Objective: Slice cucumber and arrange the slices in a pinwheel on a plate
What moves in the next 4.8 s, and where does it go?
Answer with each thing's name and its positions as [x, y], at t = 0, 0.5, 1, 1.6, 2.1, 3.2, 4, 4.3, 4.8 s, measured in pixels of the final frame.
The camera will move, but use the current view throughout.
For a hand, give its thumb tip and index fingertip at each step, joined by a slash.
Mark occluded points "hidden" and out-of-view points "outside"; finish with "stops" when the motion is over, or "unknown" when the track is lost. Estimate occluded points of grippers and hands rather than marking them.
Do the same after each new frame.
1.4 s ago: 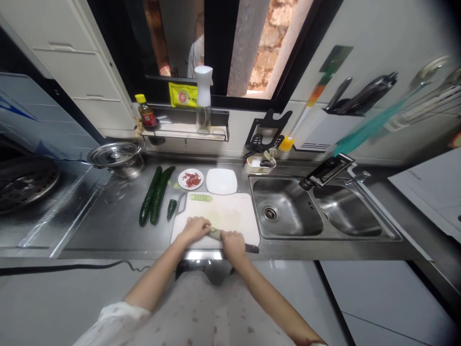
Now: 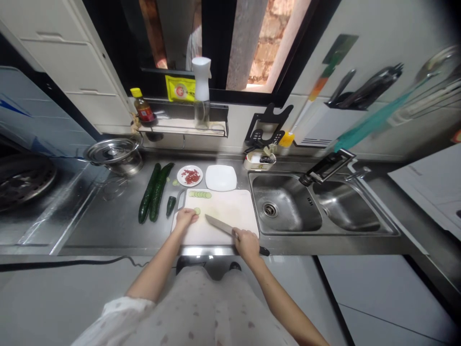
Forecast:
kitchen knife: [228, 229] [223, 225] [218, 228] [217, 227] [217, 227] [214, 226] stops
right hand: [237, 236]/[234, 232] [230, 233]/[230, 235] [227, 235]/[226, 237] [226, 235]/[225, 236] stops

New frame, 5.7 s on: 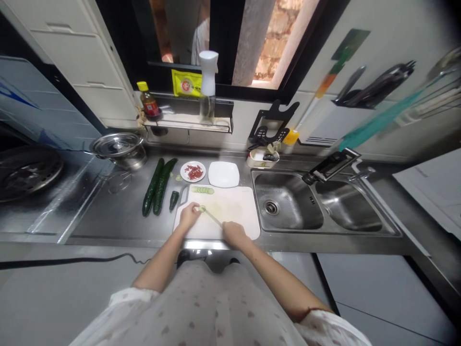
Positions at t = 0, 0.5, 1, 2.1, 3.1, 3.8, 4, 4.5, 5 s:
kitchen knife: [217, 220] [216, 220] [220, 224] [230, 220] [235, 218] [234, 218] [233, 217] [224, 221] [222, 221]
thin cucumber slice: [202, 209] [202, 208] [202, 208] [194, 198] hidden [193, 197] stops
thin cucumber slice: hidden hidden hidden hidden hidden [211, 192] [211, 198] [207, 207] [207, 207]
left hand: [200, 210]/[199, 207] [200, 210]/[199, 207] [201, 210]/[199, 205] [190, 196]/[191, 194] [205, 194]/[206, 190] [209, 191]/[211, 191] [208, 197]/[209, 196] [203, 205]/[204, 202] [202, 204]/[203, 202]
right hand: [228, 230]/[225, 230] [227, 229]/[224, 230] [231, 233]/[228, 233] [237, 229]/[236, 231] [242, 227]/[240, 227] [242, 227]/[240, 227] [241, 227]/[240, 227] [232, 230]/[231, 230] [231, 231]/[230, 230]

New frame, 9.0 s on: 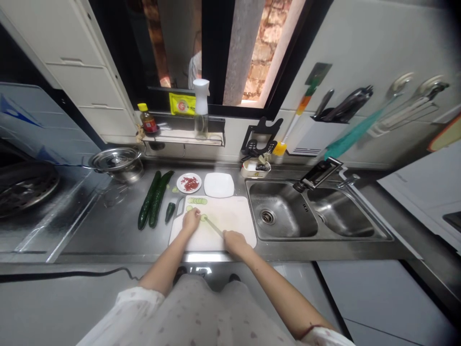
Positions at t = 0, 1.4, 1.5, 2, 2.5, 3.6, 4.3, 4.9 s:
thin cucumber slice: [204, 217] [190, 210] [190, 210] hidden hidden hidden hidden hidden
thin cucumber slice: hidden hidden hidden hidden [205, 201] [206, 216] stops
left hand: [198, 215]/[199, 213] [185, 211]/[187, 210] [185, 210]/[186, 209] [193, 207]/[194, 205] [203, 201]/[205, 201] [206, 215]/[209, 217] [198, 216]/[200, 214] [198, 214]/[200, 215]

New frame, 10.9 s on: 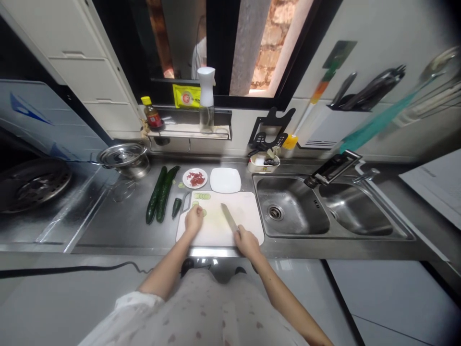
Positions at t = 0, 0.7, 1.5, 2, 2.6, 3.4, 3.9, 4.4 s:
kitchen knife: [231, 221] [231, 221] [230, 222] [230, 221] [231, 221] [224, 231] stops
thin cucumber slice: [204, 212] [195, 208] hidden hidden hidden hidden hidden hidden
thin cucumber slice: hidden hidden [208, 198] [210, 207] [210, 215] stops
left hand: [201, 212]/[201, 211] [191, 210]/[192, 206] [207, 198]/[207, 196] [206, 204]/[210, 203] [207, 211]/[212, 209] [204, 212]/[208, 208] stops
right hand: [237, 231]/[237, 233] [237, 231]/[237, 232] [236, 232]/[236, 232] [237, 232]/[236, 232] [236, 232]/[236, 232] [231, 241]/[231, 241] [232, 241]/[231, 240] [232, 239]/[229, 238]

